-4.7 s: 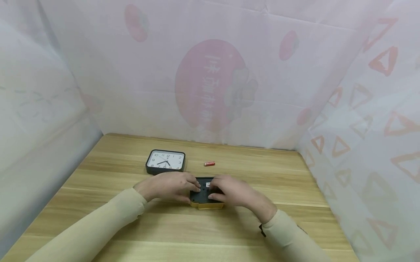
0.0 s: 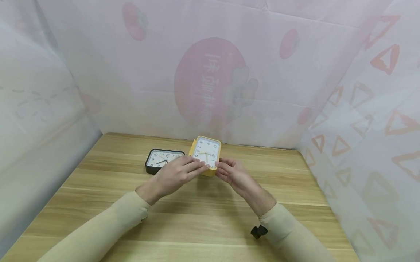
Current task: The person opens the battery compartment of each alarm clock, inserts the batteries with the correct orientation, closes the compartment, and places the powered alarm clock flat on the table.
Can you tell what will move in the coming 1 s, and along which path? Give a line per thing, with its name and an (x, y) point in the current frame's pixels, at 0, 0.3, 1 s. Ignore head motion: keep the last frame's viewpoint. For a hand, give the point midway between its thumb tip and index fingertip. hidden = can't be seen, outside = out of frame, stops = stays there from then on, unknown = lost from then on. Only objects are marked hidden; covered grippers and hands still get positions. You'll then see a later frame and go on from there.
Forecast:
yellow alarm clock: (206, 154) (206, 156) (208, 168)

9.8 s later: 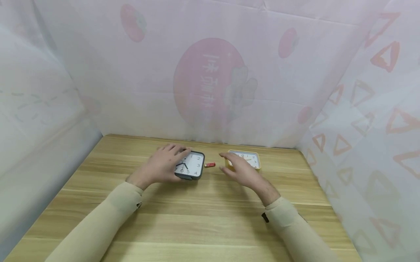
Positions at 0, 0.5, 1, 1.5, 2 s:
black alarm clock: (188, 164) (197, 171) (201, 174) (201, 172) (202, 168)
left hand: (183, 164) (190, 169) (195, 173) (196, 170) (186, 152)

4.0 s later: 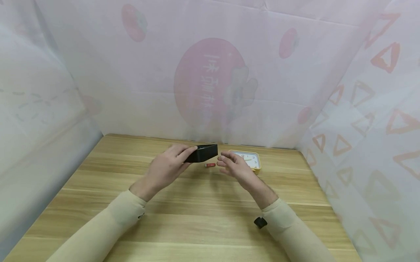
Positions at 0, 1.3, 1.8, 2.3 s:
black alarm clock: (201, 154) (204, 160) (206, 163) (208, 170)
left hand: (189, 156) (200, 172) (200, 178) (195, 177)

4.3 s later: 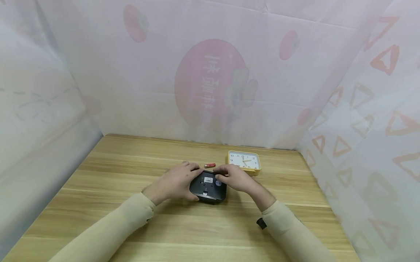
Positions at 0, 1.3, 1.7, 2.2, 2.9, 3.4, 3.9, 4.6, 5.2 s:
black battery cover of the black clock: (207, 189) (204, 190) (204, 190) (204, 190) (204, 188) (207, 184) (217, 180) (228, 176) (237, 180)
right hand: (209, 173) (201, 189) (200, 189) (200, 190) (201, 189) (203, 185) (212, 181) (225, 179) (235, 180)

